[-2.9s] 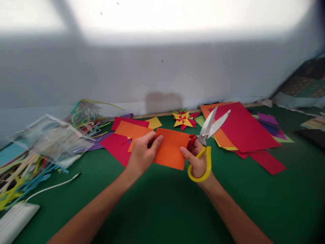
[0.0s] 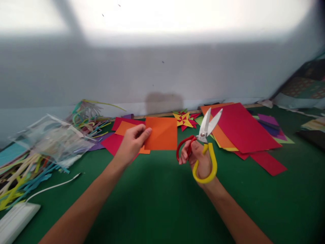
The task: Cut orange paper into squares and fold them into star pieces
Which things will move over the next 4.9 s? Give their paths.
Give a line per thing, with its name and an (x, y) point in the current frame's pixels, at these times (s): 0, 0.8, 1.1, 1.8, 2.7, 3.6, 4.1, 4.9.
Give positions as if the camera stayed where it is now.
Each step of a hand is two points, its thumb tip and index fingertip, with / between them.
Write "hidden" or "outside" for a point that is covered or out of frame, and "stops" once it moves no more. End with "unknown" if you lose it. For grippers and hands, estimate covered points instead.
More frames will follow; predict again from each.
scissors with red and yellow handles: (202, 142) (174, 165) (175, 165) (177, 162) (179, 161) (177, 160) (178, 157) (183, 156)
orange paper square: (161, 134) (144, 119) (145, 120) (151, 123) (153, 124) (152, 124) (152, 124) (160, 131)
left hand: (152, 130)/(144, 140) (137, 122)/(135, 126) (137, 122)/(135, 127) (142, 124)/(135, 133) (143, 125)/(138, 135) (143, 125)/(137, 135) (143, 124)/(137, 135) (151, 129)/(144, 138)
right hand: (192, 140)/(187, 149) (182, 155)/(162, 182) (183, 154)/(162, 181) (186, 150)/(163, 176) (189, 151)/(167, 174) (186, 151)/(170, 176) (190, 146)/(168, 172) (195, 143)/(170, 167)

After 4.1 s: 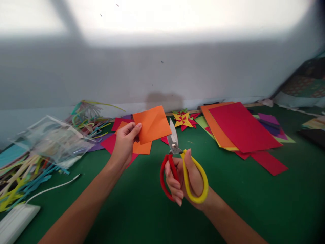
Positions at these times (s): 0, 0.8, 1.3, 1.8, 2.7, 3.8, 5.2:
scissors with red and yellow handles: (178, 158) (183, 156) (183, 156) (183, 156) (183, 155) (196, 146) (210, 149)
orange paper square: (152, 125) (160, 131) (159, 131) (160, 131) (159, 131) (160, 131) (183, 156)
left hand: (143, 125)/(136, 136) (150, 129)/(144, 139) (150, 128)/(144, 138) (149, 128)/(143, 139) (150, 128)/(143, 139) (150, 129)/(144, 137) (161, 139)/(158, 133)
right hand: (191, 147)/(168, 173) (195, 144)/(170, 168) (193, 145)/(171, 169) (192, 144)/(173, 169) (194, 144)/(176, 169) (204, 137)/(188, 156) (187, 141)/(195, 153)

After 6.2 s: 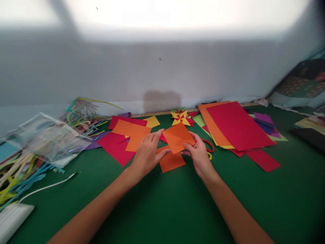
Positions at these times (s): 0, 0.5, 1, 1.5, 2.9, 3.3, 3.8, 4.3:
orange paper square: (179, 138) (191, 131) (178, 141) (170, 141) (169, 144) (170, 143) (168, 144) (171, 143)
orange paper square: (172, 161) (167, 156) (145, 141) (140, 143) stops
left hand: (168, 150)/(165, 131) (162, 161)/(160, 148) (139, 141)/(138, 125) (164, 148)/(161, 147) (166, 148)/(164, 149) (166, 149)/(164, 149) (168, 151)/(167, 144) (169, 153)/(167, 145)
right hand: (183, 142)/(188, 132) (194, 136)/(197, 131) (185, 138)/(184, 138) (182, 139)/(175, 137) (181, 140)/(180, 145) (175, 143)/(176, 151) (174, 145)/(175, 152) (175, 144)/(176, 149)

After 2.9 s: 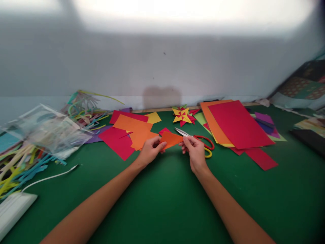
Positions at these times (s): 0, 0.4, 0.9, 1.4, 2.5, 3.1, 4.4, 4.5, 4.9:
orange paper square: (171, 140) (172, 139) (170, 140) (173, 139) (167, 148) (171, 142) (177, 138) (176, 138) (175, 142)
left hand: (167, 143)/(166, 145) (168, 144)/(166, 144) (169, 146)/(168, 139) (170, 148)/(169, 141) (169, 139)/(167, 142) (165, 139)/(171, 132) (172, 142)/(172, 138) (171, 141)/(170, 135) (169, 141)/(170, 138)
right hand: (183, 136)/(182, 141) (177, 139)/(178, 147) (176, 140)/(176, 147) (177, 140)/(177, 145) (170, 146)/(169, 149) (181, 140)/(180, 139) (179, 142)/(182, 144) (178, 142)/(181, 145) (179, 141)/(184, 139)

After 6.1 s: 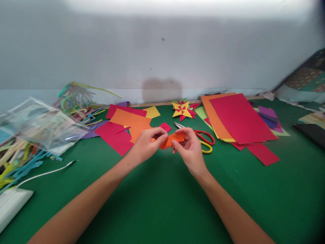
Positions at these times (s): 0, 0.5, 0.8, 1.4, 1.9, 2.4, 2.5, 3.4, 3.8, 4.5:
orange paper square: (171, 140) (172, 136) (174, 135) (175, 135) (177, 135) (177, 135) (178, 134) (178, 135) (177, 136) (172, 136)
right hand: (172, 141)/(178, 134) (175, 138)/(185, 123) (171, 140)/(170, 140) (180, 134)/(175, 139) (175, 137)/(172, 150) (169, 140)/(169, 150) (169, 140)/(169, 151) (165, 145)/(164, 150) (173, 139)/(171, 138) (174, 139)/(172, 144)

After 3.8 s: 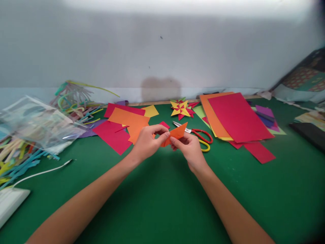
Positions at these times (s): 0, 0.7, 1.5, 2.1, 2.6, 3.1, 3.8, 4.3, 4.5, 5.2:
orange paper square: (175, 134) (170, 135) (173, 129) (173, 128) (174, 133) (176, 136) (176, 136) (175, 134) (174, 133) (168, 135)
left hand: (169, 133)/(170, 136) (166, 131)/(166, 134) (168, 131)/(165, 137) (168, 131)/(164, 139) (172, 136)/(170, 138) (174, 139)/(171, 141) (173, 140)/(171, 143) (172, 138)/(171, 139) (170, 136)/(169, 137) (164, 139)/(161, 146)
right hand: (171, 138)/(169, 137) (171, 137)/(170, 143) (179, 131)/(174, 135) (179, 131)/(173, 135) (178, 133)/(177, 134) (178, 134)/(179, 134) (178, 134)/(178, 134) (177, 134)/(176, 134) (173, 136)/(172, 135) (171, 136)/(167, 139)

